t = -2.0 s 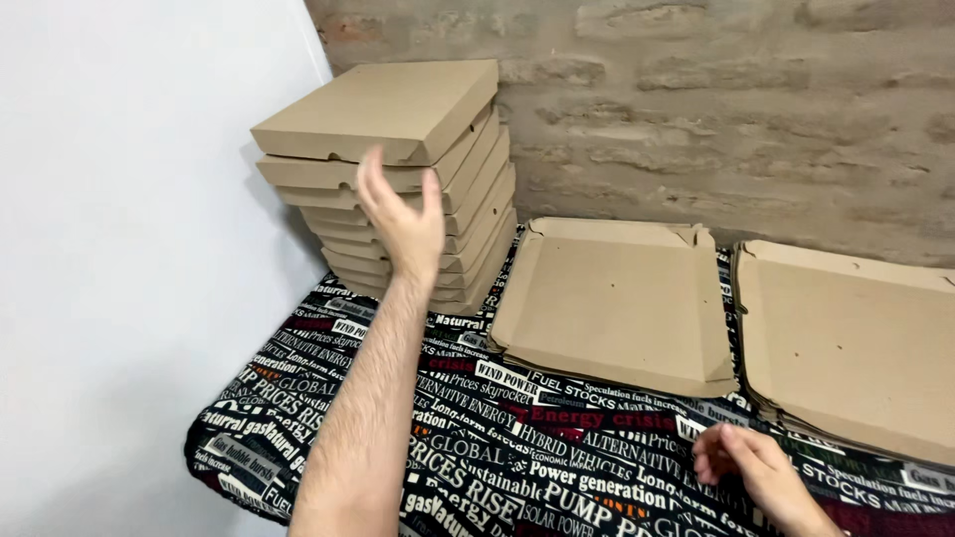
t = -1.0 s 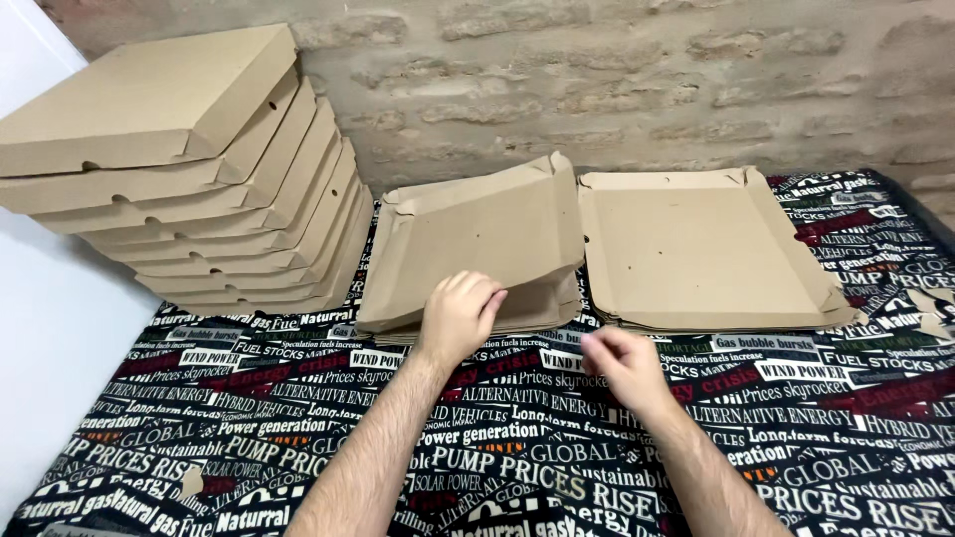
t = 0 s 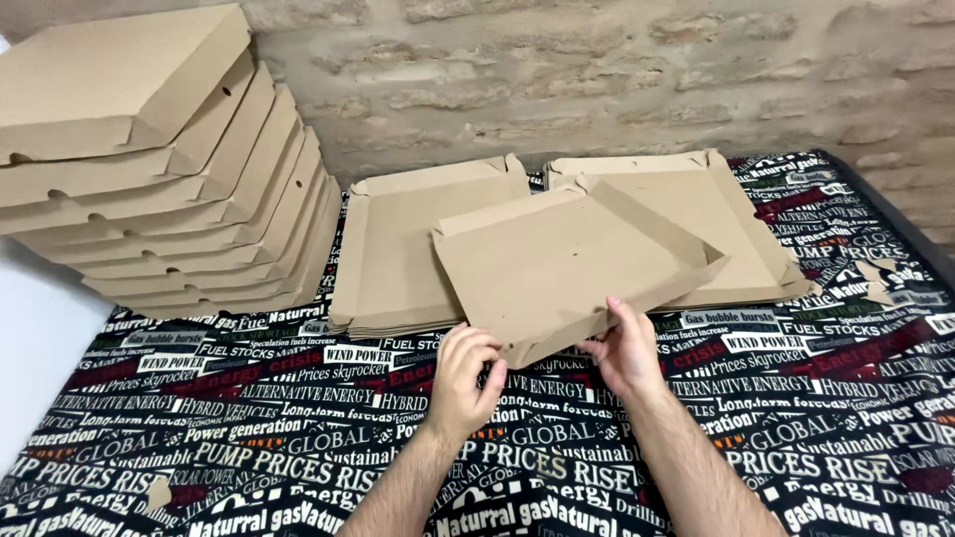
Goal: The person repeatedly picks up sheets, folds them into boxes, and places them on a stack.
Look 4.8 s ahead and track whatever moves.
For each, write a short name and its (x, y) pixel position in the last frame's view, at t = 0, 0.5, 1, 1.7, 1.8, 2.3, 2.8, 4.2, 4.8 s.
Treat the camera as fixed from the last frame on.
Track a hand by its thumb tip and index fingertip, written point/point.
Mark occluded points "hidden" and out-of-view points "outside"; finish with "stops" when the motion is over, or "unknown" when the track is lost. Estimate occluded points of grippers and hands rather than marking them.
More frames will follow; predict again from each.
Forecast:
cardboard pizza box base: (570, 265) (583, 248) (581, 238) (546, 250) (540, 246) (544, 299) (587, 248) (536, 251) (537, 301)
left hand: (515, 365)/(500, 362) (517, 359)/(522, 350) (518, 366)/(524, 347) (441, 321)/(441, 310) (430, 319)/(430, 308) (410, 307)/(421, 311) (518, 372)/(496, 330) (434, 322)/(436, 314) (413, 320)/(420, 313)
right hand: (611, 298)/(606, 301) (604, 303)/(603, 300) (606, 310)/(606, 304) (672, 299)/(605, 276) (728, 305)/(632, 264) (660, 287)/(633, 296) (628, 299)/(630, 293) (624, 315)/(608, 287) (668, 290)/(644, 291)

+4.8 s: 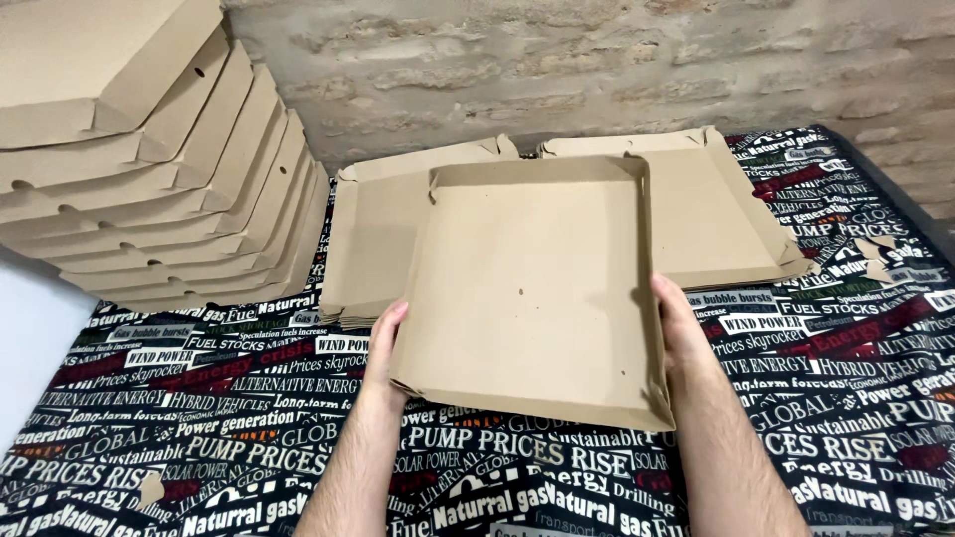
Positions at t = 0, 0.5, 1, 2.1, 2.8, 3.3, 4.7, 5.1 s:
cardboard pizza box base: (531, 286) (569, 230) (569, 241) (559, 233) (544, 230) (546, 273) (548, 223) (549, 211)
left hand: (405, 309)/(412, 301) (440, 317)/(431, 314) (520, 359)/(517, 357) (521, 356)/(517, 357) (455, 315)/(458, 302) (408, 309)/(414, 307) (522, 361)/(518, 361) (462, 322)/(455, 311)
right hand: (664, 274)/(640, 275) (633, 279)/(637, 289) (622, 281)/(620, 278) (601, 289)/(603, 281) (596, 296)/(602, 271) (696, 270)/(644, 271) (584, 296)/(596, 279) (599, 294)/(608, 279)

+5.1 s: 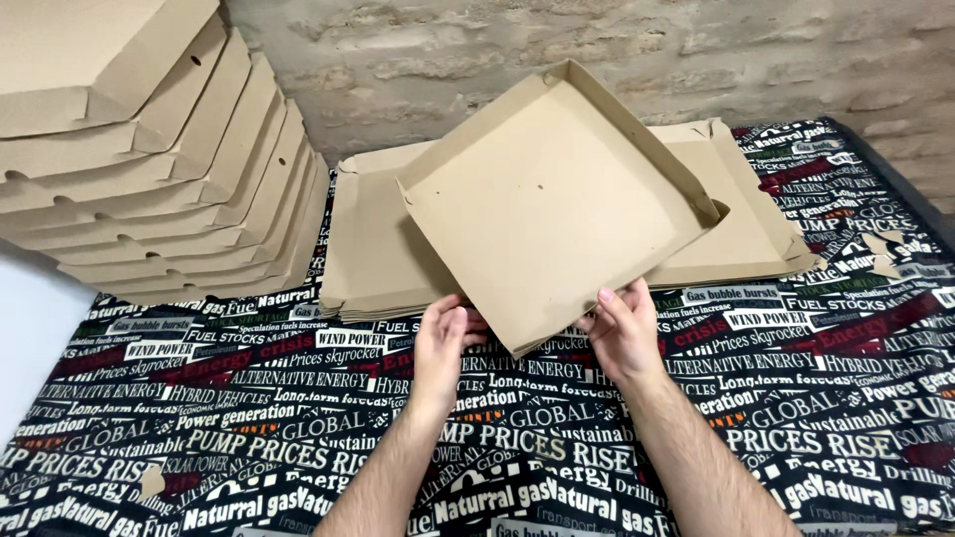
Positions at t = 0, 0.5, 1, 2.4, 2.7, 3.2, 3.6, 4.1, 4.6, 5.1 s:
cardboard pizza box base: (552, 203) (518, 227) (520, 246) (450, 250) (465, 258) stops
cardboard pizza box lid: (728, 197) (728, 197) (728, 197) (728, 197) (728, 197) (669, 204) (671, 205) (667, 203) (668, 198) (689, 234)
left hand: (463, 316)/(456, 304) (424, 302)/(428, 297) (401, 295)/(410, 287) (361, 307)/(338, 293) (373, 315)/(354, 296) (386, 309)/(378, 302) (387, 307)/(380, 303) (390, 308)/(385, 306) (391, 307)/(387, 308) (460, 315)/(460, 312)
right hand: (602, 288)/(611, 272) (691, 275)/(609, 250) (682, 260)/(659, 253) (554, 307)/(555, 282) (586, 291)/(583, 278) (621, 284)/(621, 276) (623, 286)/(618, 279) (622, 283)/(619, 278) (639, 268)/(639, 265) (678, 269)/(680, 267)

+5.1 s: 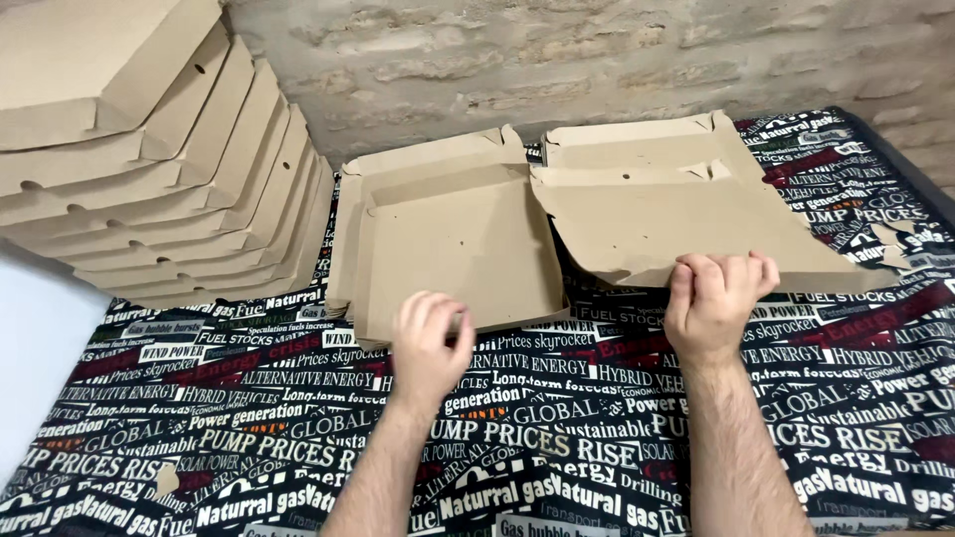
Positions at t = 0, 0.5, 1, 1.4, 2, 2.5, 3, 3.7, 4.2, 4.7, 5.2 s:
cardboard pizza box lid: (680, 227) (686, 235) (690, 234) (687, 234) (657, 185) (600, 240) (598, 204) (615, 195) (612, 188) (581, 201) (591, 251)
left hand: (462, 313)/(463, 310) (598, 285)/(589, 263) (608, 283)/(606, 281) (612, 301)/(615, 269) (538, 270)/(528, 261) (458, 297)/(443, 292) (534, 333)/(495, 273) (549, 333)/(545, 328) (511, 309)/(489, 280) (456, 289)/(446, 269) (430, 287)/(432, 274)
right hand: (680, 263)/(682, 261) (652, 276)/(666, 277) (649, 276)/(658, 276) (646, 278)/(657, 279) (632, 286)/(638, 307) (721, 238)/(693, 251) (675, 257)/(661, 252) (659, 276)/(661, 261) (665, 282)/(668, 265) (698, 316)/(657, 223) (760, 254)/(699, 244)

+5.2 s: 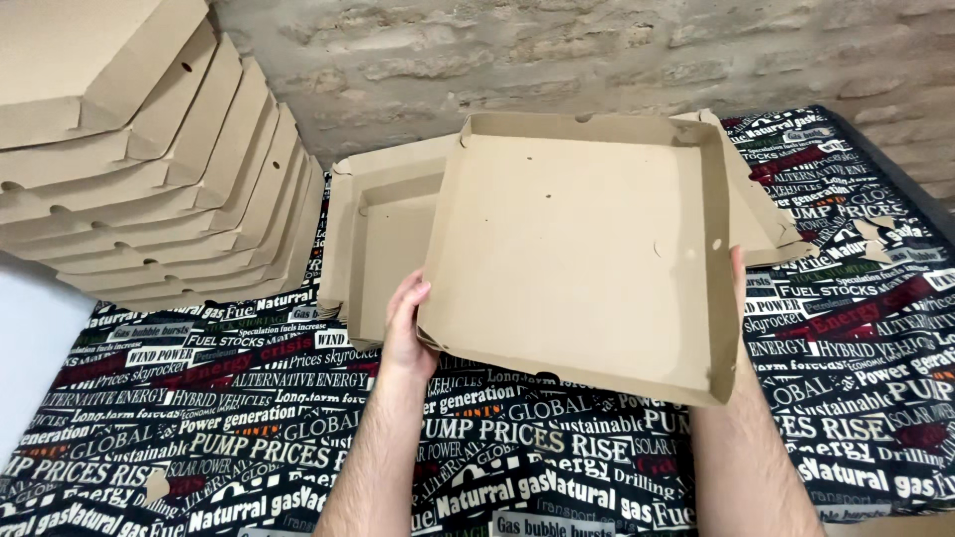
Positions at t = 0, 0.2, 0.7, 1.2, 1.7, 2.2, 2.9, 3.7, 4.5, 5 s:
cardboard pizza box lid: (582, 251) (579, 257) (581, 213) (586, 218) (584, 216) (592, 202) (566, 214) (599, 199) (600, 206) (596, 193)
left hand: (422, 287)/(423, 275) (425, 286)/(427, 271) (500, 317)/(480, 287) (564, 357)/(565, 357) (564, 349)/(555, 349) (559, 345)/(551, 344) (434, 286)/(436, 272) (429, 286)/(412, 274) (558, 344)/(554, 336) (556, 341)/(552, 345)
right hand: (747, 252)/(687, 243) (718, 247)/(685, 256) (679, 253)/(664, 244) (663, 258)/(661, 249) (658, 263)/(657, 253) (657, 264)/(660, 248) (756, 273)/(670, 216) (697, 242)/(676, 246) (678, 254)/(654, 243) (658, 261)/(649, 248)

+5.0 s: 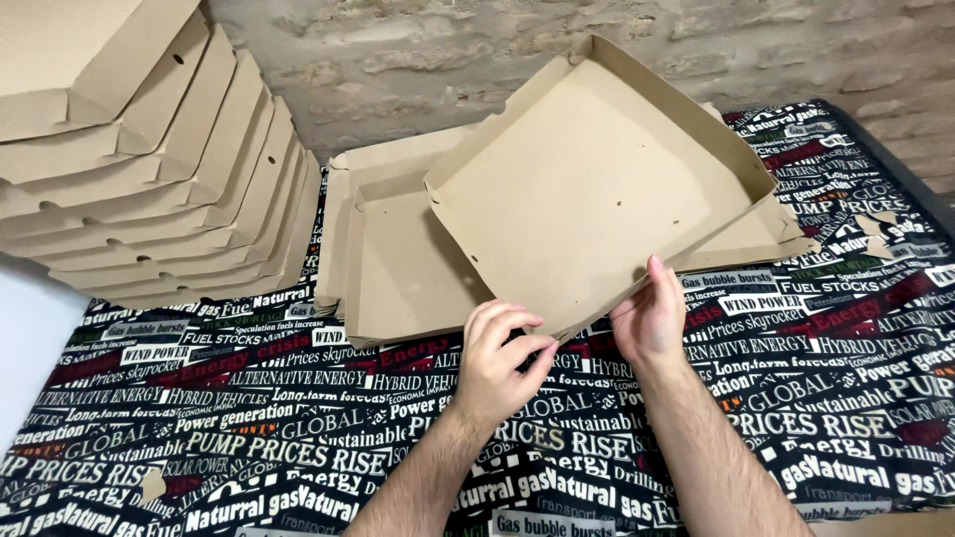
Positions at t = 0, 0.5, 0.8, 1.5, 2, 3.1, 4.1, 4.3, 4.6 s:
cardboard pizza box lid: (594, 188) (648, 184) (689, 141) (507, 103) (402, 203) (432, 251) (447, 249) stops
left hand: (553, 339)/(550, 343) (429, 332)/(420, 326) (381, 353)/(362, 328) (380, 351)/(367, 339) (378, 353)/(365, 340) (367, 356)/(308, 315) (377, 361)/(352, 311) (376, 361)/(357, 314) (356, 336)/(341, 313)
right hand: (656, 257)/(647, 244) (725, 243)/(717, 240) (756, 211)/(764, 195) (546, 141)/(567, 97) (438, 223)/(445, 195) (449, 332)/(427, 307) (563, 309)/(564, 293) (560, 310)/(561, 293) (552, 288)/(561, 294)

